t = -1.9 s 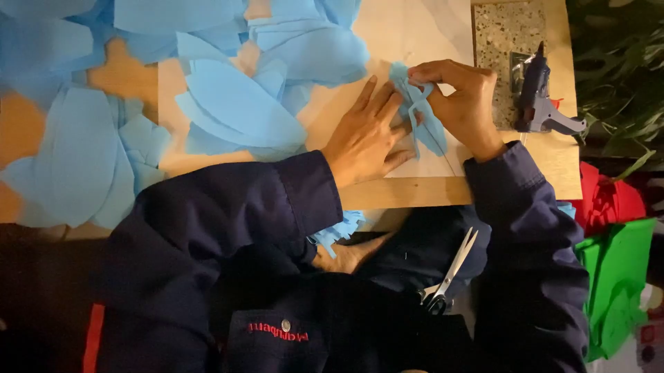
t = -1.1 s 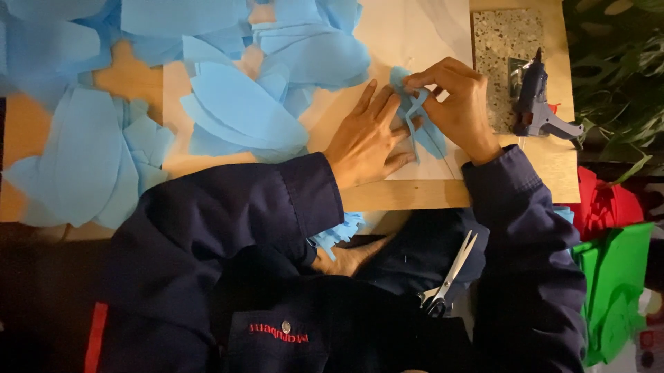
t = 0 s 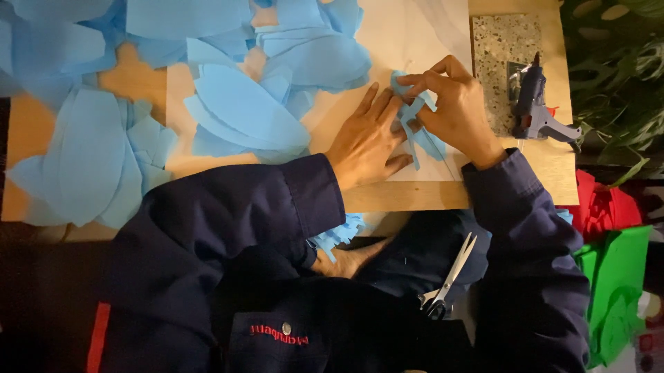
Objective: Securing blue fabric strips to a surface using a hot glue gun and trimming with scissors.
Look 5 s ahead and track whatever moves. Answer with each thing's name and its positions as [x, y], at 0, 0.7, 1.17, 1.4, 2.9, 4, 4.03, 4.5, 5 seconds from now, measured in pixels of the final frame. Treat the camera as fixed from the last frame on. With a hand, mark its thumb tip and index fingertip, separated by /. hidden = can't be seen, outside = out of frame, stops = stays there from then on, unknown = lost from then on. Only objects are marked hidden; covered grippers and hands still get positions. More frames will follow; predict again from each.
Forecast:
narrow blue fabric strip: [409, 115] [407, 117] [406, 116] [420, 127] [443, 127] [429, 128] stops
left hand: [410, 159]/[413, 123] [417, 159]/[415, 122] [417, 160]/[414, 117] [418, 160]/[414, 124] [418, 169]/[424, 120] [413, 165]/[415, 102] stops
right hand: [435, 103]/[406, 91] [423, 99]/[408, 93] [425, 106]/[411, 102] [428, 109]/[418, 110] [435, 114]/[429, 106] [436, 61]/[426, 69] [441, 58]/[431, 66] [518, 58]/[532, 71] [600, 249]/[606, 246]

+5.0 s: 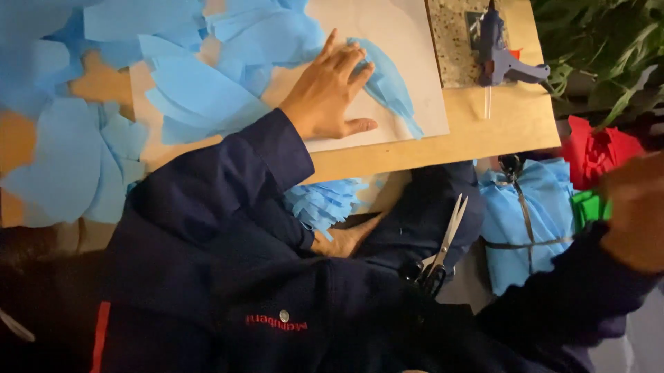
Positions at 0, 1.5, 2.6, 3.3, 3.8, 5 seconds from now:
left hand: [377, 128]/[372, 65] [368, 92]/[370, 70] [379, 94]/[377, 71] [383, 93]/[381, 68] [380, 92]/[379, 79] [393, 122]/[412, 104]
right hand: [565, 176]/[570, 172] [445, 108]/[430, 107] [438, 116]/[427, 113] [430, 117]/[426, 124] [437, 125]/[420, 113] [443, 120]/[428, 114]

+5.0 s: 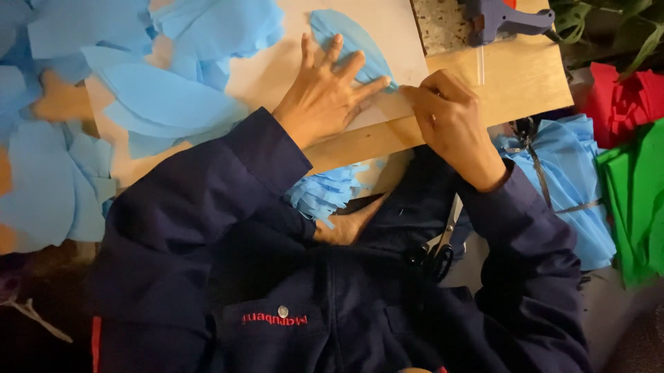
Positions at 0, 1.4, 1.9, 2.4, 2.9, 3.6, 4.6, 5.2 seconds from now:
blue fabric petal with wire stem: [356, 47] [344, 57] [350, 31] [361, 32] [364, 37] [372, 32] stops
narrow blue fabric strip: [359, 56] [411, 86] [395, 89] [389, 90] [401, 80] [396, 66] [392, 75] [392, 72]
black-handled scissors: [445, 238] [454, 233] [455, 235] [531, 206] [509, 152] [497, 103] [464, 101] [458, 105]
left hand: [367, 102]/[386, 78] [381, 87]/[388, 92] [397, 81]/[389, 84] [391, 106]/[392, 87] [397, 84]/[385, 88] [402, 69]/[390, 70] stops
right hand: [419, 94]/[401, 89] [451, 241]/[458, 240] [430, 261]/[447, 245] [482, 240]/[538, 205] [531, 193]/[517, 151] [532, 138]/[506, 94] [480, 145]/[471, 94] [482, 146]/[464, 100]

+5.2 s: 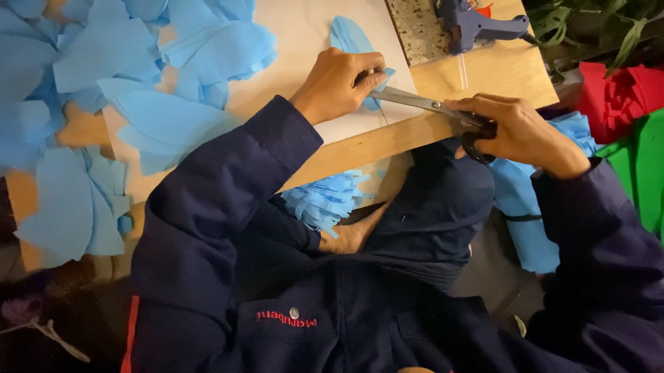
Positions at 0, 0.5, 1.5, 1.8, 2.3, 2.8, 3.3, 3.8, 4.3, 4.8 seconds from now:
blue fabric petal with wire stem: [355, 44] [353, 43] [349, 42] [347, 42] [344, 44] [357, 79] [357, 79] [357, 79] [357, 79] [345, 63]
narrow blue fabric strip: [375, 81] [374, 86] [372, 90] [371, 90] [370, 90] [357, 79] [357, 79] [357, 79] [357, 79] [345, 66]
black-handled scissors: [437, 106] [428, 105] [418, 108] [414, 111] [417, 114] [462, 201] [466, 221] [460, 219] [444, 231] [444, 231]
small blue fabric offcut: hidden hidden hidden hidden [385, 73] [367, 43] [409, 226] [392, 195] hidden hidden
left hand: [382, 75]/[373, 82] [382, 75]/[377, 82] [382, 77]/[375, 80] [381, 80]/[372, 82] [381, 78]/[370, 80] [371, 51]/[356, 63] [407, 227]/[406, 229] [403, 219]/[393, 192] [325, 65]/[339, 47] [333, 70]/[339, 54]
right hand: [466, 144]/[445, 102] [455, 148]/[438, 103] [447, 148]/[428, 105] [442, 153]/[422, 109] [449, 147]/[427, 113] [481, 245]/[473, 196] [449, 243]/[464, 225] [445, 228]/[457, 215] [377, 115]/[375, 86] [373, 79]/[363, 84]

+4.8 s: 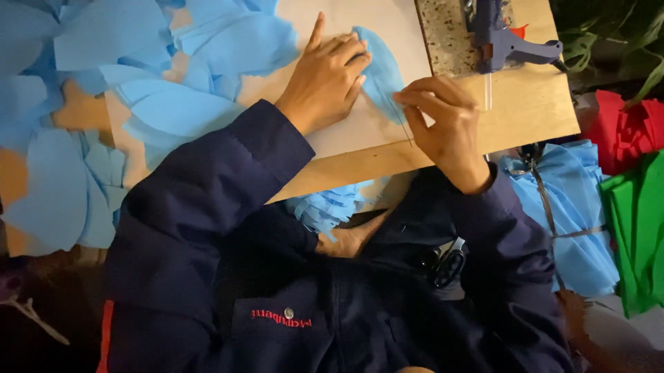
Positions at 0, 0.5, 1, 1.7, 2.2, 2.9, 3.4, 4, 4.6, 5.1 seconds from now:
blue fabric petal with wire stem: [382, 75] [381, 73] [383, 73] [385, 71] [387, 73] [386, 74] [387, 76] [387, 73] [394, 67] [389, 65]
narrow blue fabric strip: [379, 77] [377, 76] [379, 77] [380, 73] [382, 75] [381, 76] [382, 77] [382, 75] [388, 63] [385, 65]
left hand: [360, 75]/[367, 59] [368, 82]/[367, 64] [377, 81]/[368, 66] [383, 89]/[365, 70] [383, 89]/[367, 69] [391, 92]/[368, 67] [397, 103]/[370, 68] [398, 107]/[369, 64] [381, 88]/[377, 101] [375, 103]/[382, 117]
right hand: [407, 93]/[395, 97] [406, 102]/[400, 110] [408, 103]/[400, 115] [403, 111]/[402, 124] [406, 110]/[410, 119] [407, 112]/[407, 120] [414, 124]/[405, 114] [402, 132]/[402, 122] [406, 142]/[401, 123] [412, 140]/[400, 119]

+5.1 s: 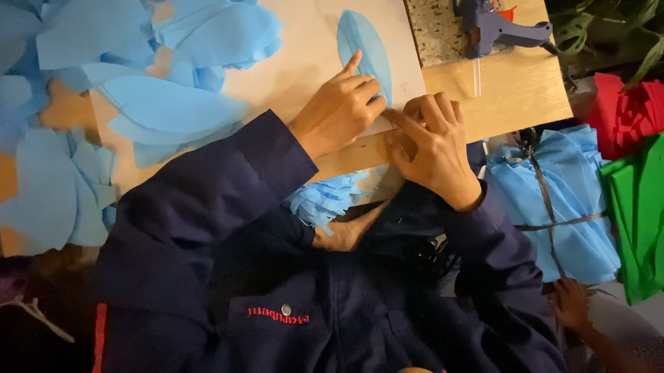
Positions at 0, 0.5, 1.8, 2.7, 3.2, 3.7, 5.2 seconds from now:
hot glue gun: [483, 26] [485, 21] [484, 90] [434, 83] [441, 81] [445, 87] [441, 90]
left hand: [359, 96]/[367, 110] [355, 89]/[369, 101] [367, 56]/[364, 57] [361, 53]/[360, 52] [363, 52]/[361, 50] [365, 53]/[364, 48] [355, 62]/[366, 45]
right hand: [395, 132]/[382, 112] [513, 69]/[509, 23] [481, 108]/[502, 85] [433, 97]/[443, 85] [436, 96]/[453, 81] [441, 104]/[455, 86] [439, 108]/[453, 90]

